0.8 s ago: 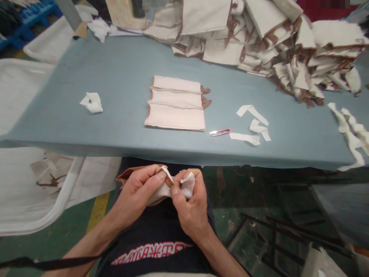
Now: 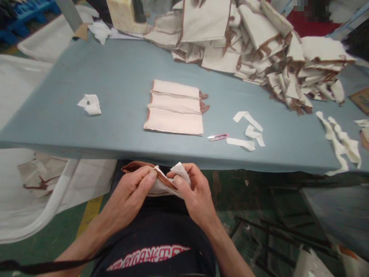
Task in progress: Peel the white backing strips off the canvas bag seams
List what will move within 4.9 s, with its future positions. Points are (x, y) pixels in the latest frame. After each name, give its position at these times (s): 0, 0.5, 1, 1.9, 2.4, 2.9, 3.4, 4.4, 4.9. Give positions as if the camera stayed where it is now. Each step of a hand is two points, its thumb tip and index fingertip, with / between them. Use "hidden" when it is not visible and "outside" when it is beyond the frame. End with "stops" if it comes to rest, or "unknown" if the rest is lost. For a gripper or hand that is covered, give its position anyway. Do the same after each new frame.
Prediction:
cream canvas bag with brown lining and attached white strip: (159, 183) (160, 179) (154, 182) (155, 183) (150, 182) (152, 184) (159, 200) (161, 200) (162, 197)
left hand: (157, 172)/(155, 191) (161, 172)/(169, 183) (160, 184)/(168, 192) (164, 176)/(166, 185) (159, 168)/(158, 180) (159, 174)/(153, 189) (158, 192)/(146, 213) (160, 192)/(166, 202) (156, 191)/(168, 194)
right hand: (175, 177)/(173, 175) (182, 175)/(179, 186) (175, 182)/(172, 192) (170, 180)/(167, 187) (169, 188)/(176, 211) (197, 208)/(196, 214) (141, 225)/(153, 184) (168, 193)/(175, 196) (173, 192)/(176, 198)

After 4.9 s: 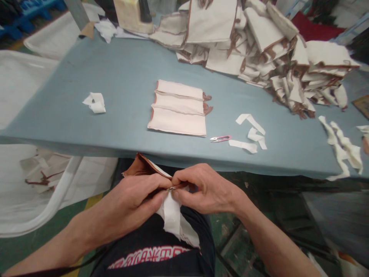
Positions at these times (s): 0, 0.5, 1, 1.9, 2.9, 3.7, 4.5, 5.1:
cream canvas bag with brown lining and attached white strip: (166, 197) (163, 201) (164, 204) (154, 193) (143, 187) (147, 184) (150, 189) (153, 186)
right hand: (177, 192)/(180, 198) (169, 195)/(173, 199) (178, 200)/(174, 208) (179, 184)/(180, 189) (152, 196)/(160, 191) (162, 181)/(160, 186) (166, 180)/(172, 192) (211, 187)/(214, 194)

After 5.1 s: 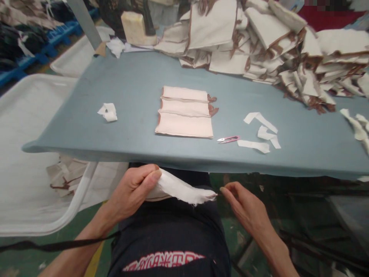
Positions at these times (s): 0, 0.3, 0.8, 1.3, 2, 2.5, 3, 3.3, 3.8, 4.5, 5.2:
cream canvas bag with brown lining and attached white strip: (163, 188) (170, 189) (165, 205) (169, 206) (183, 199) (181, 200) (186, 201) (212, 215) (212, 209) (182, 210) (188, 207)
left hand: (158, 172)/(148, 190) (169, 174)/(159, 194) (165, 181)/(153, 206) (177, 190)/(161, 213) (229, 251)/(223, 261) (240, 262)/(231, 268) (224, 230)/(189, 209) (197, 181)/(187, 201) (198, 184)/(202, 191) (166, 178)/(171, 189) (169, 173)/(164, 189)
right hand: (221, 189)/(225, 196) (194, 187)/(196, 188) (165, 200)/(180, 204) (180, 226)/(181, 203) (186, 171)/(189, 170) (178, 191)/(194, 197) (193, 197)/(216, 213) (230, 181)/(241, 200) (222, 168)/(223, 175) (177, 183)/(185, 187) (188, 177)/(188, 181)

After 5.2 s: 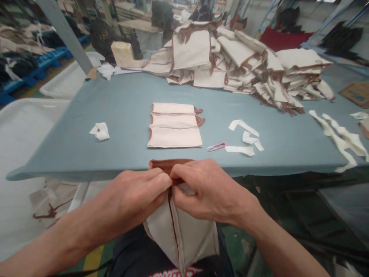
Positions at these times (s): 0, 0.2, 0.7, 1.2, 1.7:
cream canvas bag with brown lining and attached white strip: (180, 217) (185, 207) (187, 211) (180, 211) (175, 216)
right hand: (178, 188)/(178, 193) (178, 189)/(180, 191) (180, 194)/(181, 195) (181, 197)/(180, 203) (165, 213)/(181, 211)

